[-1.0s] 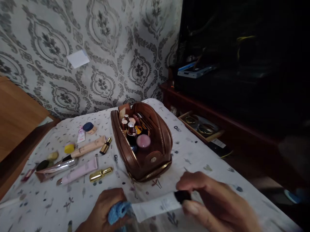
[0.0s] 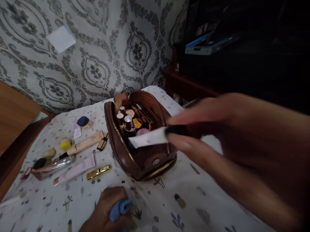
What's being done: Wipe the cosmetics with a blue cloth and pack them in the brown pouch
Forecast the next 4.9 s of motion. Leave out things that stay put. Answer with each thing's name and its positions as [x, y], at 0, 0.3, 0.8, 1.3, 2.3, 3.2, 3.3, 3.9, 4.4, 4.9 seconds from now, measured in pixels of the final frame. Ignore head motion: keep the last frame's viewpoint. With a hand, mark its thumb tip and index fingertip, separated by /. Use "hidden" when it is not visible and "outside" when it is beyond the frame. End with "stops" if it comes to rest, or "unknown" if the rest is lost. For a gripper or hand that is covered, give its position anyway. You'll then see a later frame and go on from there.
blue cloth: [121, 209] [120, 210] [121, 209] [121, 209] [98, 154] [84, 172] [85, 183] [77, 204] [73, 206] [73, 203]
white tube with black cap: [154, 137] [122, 125] hidden hidden hidden hidden hidden hidden hidden hidden
small bottle with black collar and gold cap: [103, 142] [103, 142] [103, 142] [103, 142] [104, 141] [96, 161] [95, 171] [88, 191] [86, 194] [88, 190]
left hand: [128, 222]/[126, 212] [127, 222]/[126, 212] [128, 220]/[128, 210] [127, 220]/[126, 211] [101, 144]/[96, 146] [87, 171]/[88, 166] [86, 181]/[88, 175] [83, 206]/[86, 191] [75, 214]/[85, 194] [78, 208]/[87, 189]
right hand: [175, 137]/[171, 124] [124, 119]/[122, 121] [125, 125]/[118, 129] [126, 125]/[118, 126] [105, 188]/[98, 184] [92, 171]/[100, 158] [88, 177]/[95, 170] [77, 201]/[82, 196] [79, 203]/[78, 202] [80, 197]/[90, 192]

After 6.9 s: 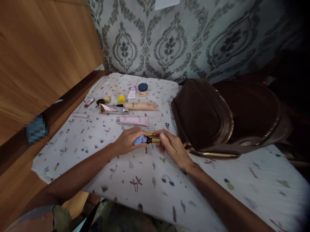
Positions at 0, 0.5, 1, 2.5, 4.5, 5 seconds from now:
small bottle with black collar and gold cap: [149, 140] [149, 140] [148, 138] [149, 142] [218, 171] [226, 168]
left hand: [149, 145]/[147, 137] [148, 145]/[147, 137] [148, 143]/[146, 136] [151, 151]/[149, 143] unknown
right hand: [157, 134]/[153, 139] [157, 134]/[158, 148] [152, 139]/[153, 140] [156, 140]/[149, 139] [226, 174]/[197, 161] [234, 169]/[204, 158]

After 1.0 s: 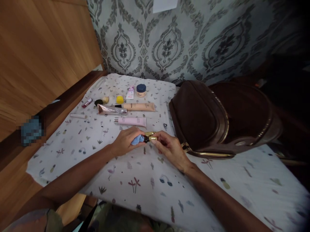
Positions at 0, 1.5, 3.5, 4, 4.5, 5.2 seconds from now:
blue cloth: [138, 140] [139, 142] hidden hidden [178, 176] [184, 178]
small bottle with black collar and gold cap: [147, 139] [147, 142] [215, 170] [222, 168] [308, 154] [247, 117]
left hand: [146, 144]/[145, 137] [149, 152]/[147, 144] unknown
right hand: [151, 140]/[151, 141] [154, 140]/[148, 139] [222, 174]/[194, 161] [229, 168]/[201, 158] outside [253, 116]/[251, 119]

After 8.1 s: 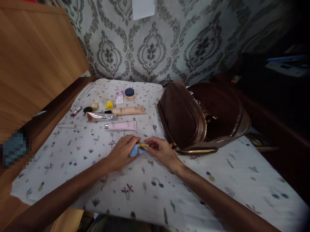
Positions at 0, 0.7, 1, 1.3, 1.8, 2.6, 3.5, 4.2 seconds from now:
blue cloth: [134, 151] [129, 152] [129, 152] [129, 152] [131, 153] [123, 155] [120, 161] [123, 160]
slim gold cosmetic tube: [142, 146] [138, 149] [138, 148] [138, 150] [139, 150] [133, 160] [136, 158] [140, 155]
left hand: [138, 151]/[142, 142] [136, 156]/[136, 148] [136, 156]/[135, 147] [136, 156]/[136, 149] [136, 157]/[137, 150] [134, 145]/[135, 149] [135, 154]/[135, 159] [136, 165]/[139, 154]
right hand: [143, 146]/[142, 143] [143, 152]/[141, 148] [142, 157]/[140, 138] [144, 151]/[143, 147] [144, 154]/[142, 145] [141, 162]/[134, 161] [142, 160]/[139, 158] [143, 156]/[143, 152]

